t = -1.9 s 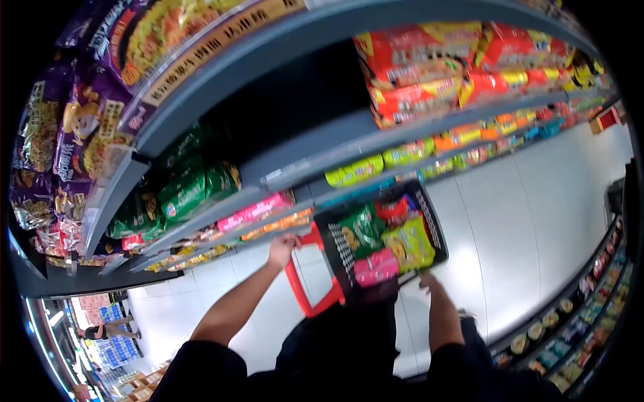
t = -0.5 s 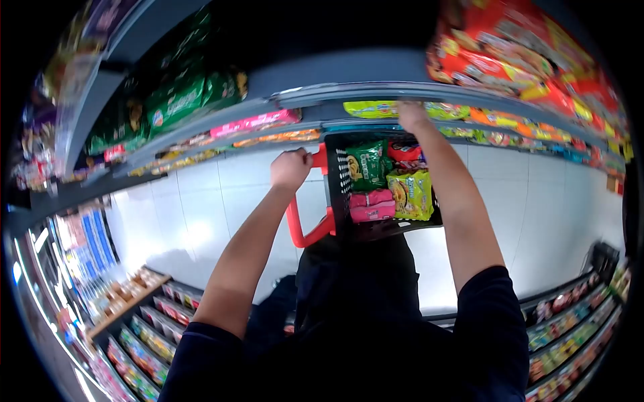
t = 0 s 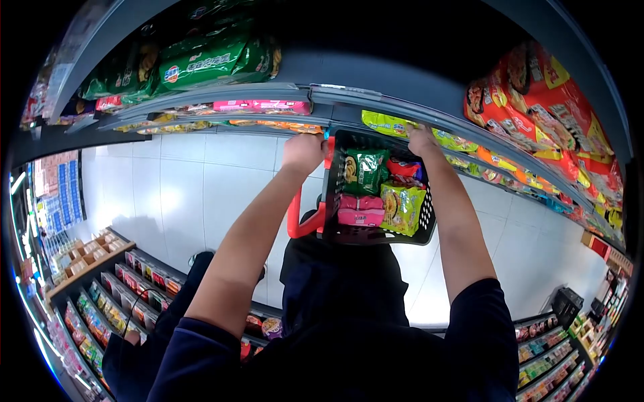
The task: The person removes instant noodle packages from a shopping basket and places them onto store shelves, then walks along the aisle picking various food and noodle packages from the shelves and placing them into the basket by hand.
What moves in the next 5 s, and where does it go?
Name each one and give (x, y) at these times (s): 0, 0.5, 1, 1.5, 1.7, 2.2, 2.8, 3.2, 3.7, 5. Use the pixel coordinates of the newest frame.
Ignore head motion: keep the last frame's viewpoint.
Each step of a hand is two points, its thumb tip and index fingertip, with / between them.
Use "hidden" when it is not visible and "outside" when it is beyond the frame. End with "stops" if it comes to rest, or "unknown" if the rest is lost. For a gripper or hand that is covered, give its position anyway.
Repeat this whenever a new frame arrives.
black shopping basket with red handle: (376, 189) (385, 188) (390, 194) (397, 238) (398, 245) (395, 248) (395, 230) (408, 222) (405, 209) (430, 282)
purple noodle multipack: hidden hidden hidden hidden hidden hidden (437, 273) (410, 222) (387, 179) (396, 187)
left hand: (324, 143)/(318, 146) (324, 139)/(318, 141) (327, 132)/(321, 135) (328, 142)/(323, 127) (318, 175)/(300, 147) (314, 198)/(301, 180) (323, 216)/(310, 195) (337, 221)/(324, 198) (337, 221)/(324, 199) (342, 229)/(329, 203)
right hand: (415, 141)/(409, 125) (412, 149)/(407, 129) (382, 238)/(385, 227) unknown

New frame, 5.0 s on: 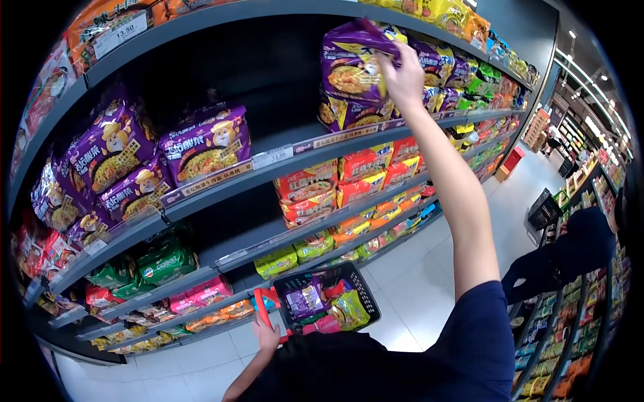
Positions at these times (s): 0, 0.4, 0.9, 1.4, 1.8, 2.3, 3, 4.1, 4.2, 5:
black shopping basket with red handle: (324, 301) (344, 325) (344, 325) (344, 325) (336, 309) (324, 304) (317, 301) (293, 319) (299, 317) (372, 290)
purple and yellow noodle multipack: (360, 62) (339, 253) (302, 305) (347, 325) (384, 304) (318, 326) (385, 294) stops
left hand: (274, 324)/(256, 311) (297, 276)/(316, 271) (320, 290)/(334, 293) (317, 312)/(324, 313) (282, 330)/(281, 323) (278, 330)/(279, 325) (281, 333)/(280, 323) (261, 320)/(267, 318) (264, 319)/(270, 317) (266, 321)/(271, 308)
right hand: (381, 54)/(394, 43) (387, 268)/(390, 251) (377, 303)/(377, 279) (393, 321)/(379, 320) (406, 308)/(397, 310) (334, 324)/(340, 318) (275, 352)/(276, 332) (267, 347)/(277, 336) (272, 343)/(279, 337) (324, 322)/(325, 316)

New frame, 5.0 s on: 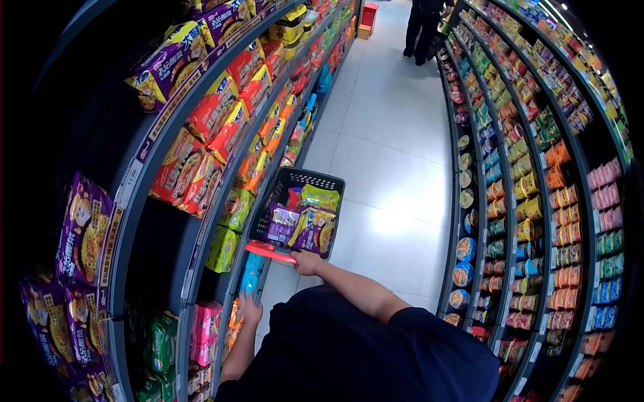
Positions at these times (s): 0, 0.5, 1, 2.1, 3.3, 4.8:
black shopping basket with red handle: (300, 213) (311, 175) (299, 165) (311, 146) (315, 149) (299, 207)
left hand: (259, 304)/(251, 291) (262, 306)/(258, 302) (257, 211)/(263, 201) (282, 193)/(287, 180) (295, 197)/(297, 185) (329, 363)/(334, 365)
right hand: (296, 266)/(292, 259) (307, 222)/(304, 216) (299, 214)/(311, 217) (306, 193)/(304, 190) (314, 197)/(315, 198) (301, 246)/(301, 236)

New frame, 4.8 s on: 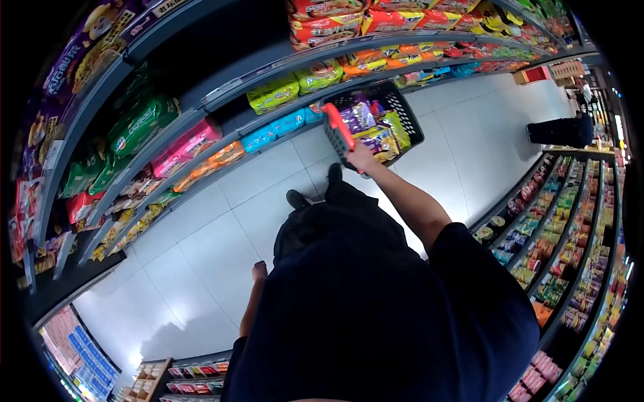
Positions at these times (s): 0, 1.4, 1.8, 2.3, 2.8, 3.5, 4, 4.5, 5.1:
black shopping basket with red handle: (374, 125) (298, 185) (290, 189) (219, 206) (172, 225) (170, 233) (191, 227) (212, 212) (224, 210)
brown noodle multipack: hidden (138, 189) (138, 189) (138, 189) (138, 189) (138, 189) (139, 188) (150, 206) (222, 182)
left hand: (262, 260)/(263, 265) (243, 306)/(243, 302) (254, 329)/(256, 327) (185, 312)/(187, 309) (149, 276)/(153, 274) (126, 208)/(124, 194) (132, 191)/(126, 177) (142, 211)/(146, 198) (212, 182)/(218, 174)
right hand: (346, 152)/(352, 145) (295, 182)/(297, 183) (294, 180)/(296, 181) (212, 216)/(222, 206) (162, 255)/(166, 249) (159, 267)/(159, 258) (154, 274)/(155, 263) stops

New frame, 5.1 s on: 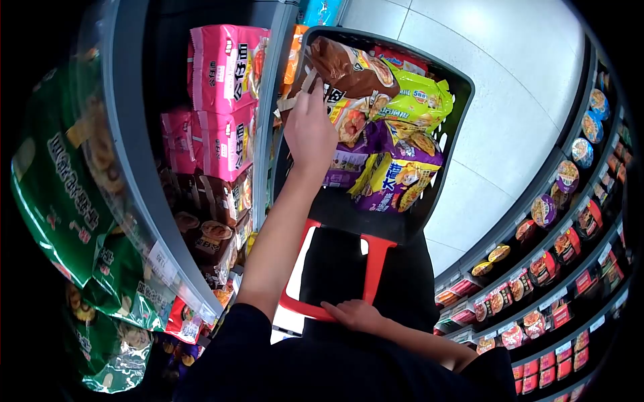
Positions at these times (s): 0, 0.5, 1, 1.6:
black shopping basket with red handle: (374, 136) (373, 137) (357, 141) (304, 234)
brown noodle multipack: (344, 88) (341, 77) (333, 81) (333, 81)
left hand: (324, 107)/(320, 81) (367, 110)/(362, 79) (251, 209)/(254, 200) (334, 298)/(334, 292)

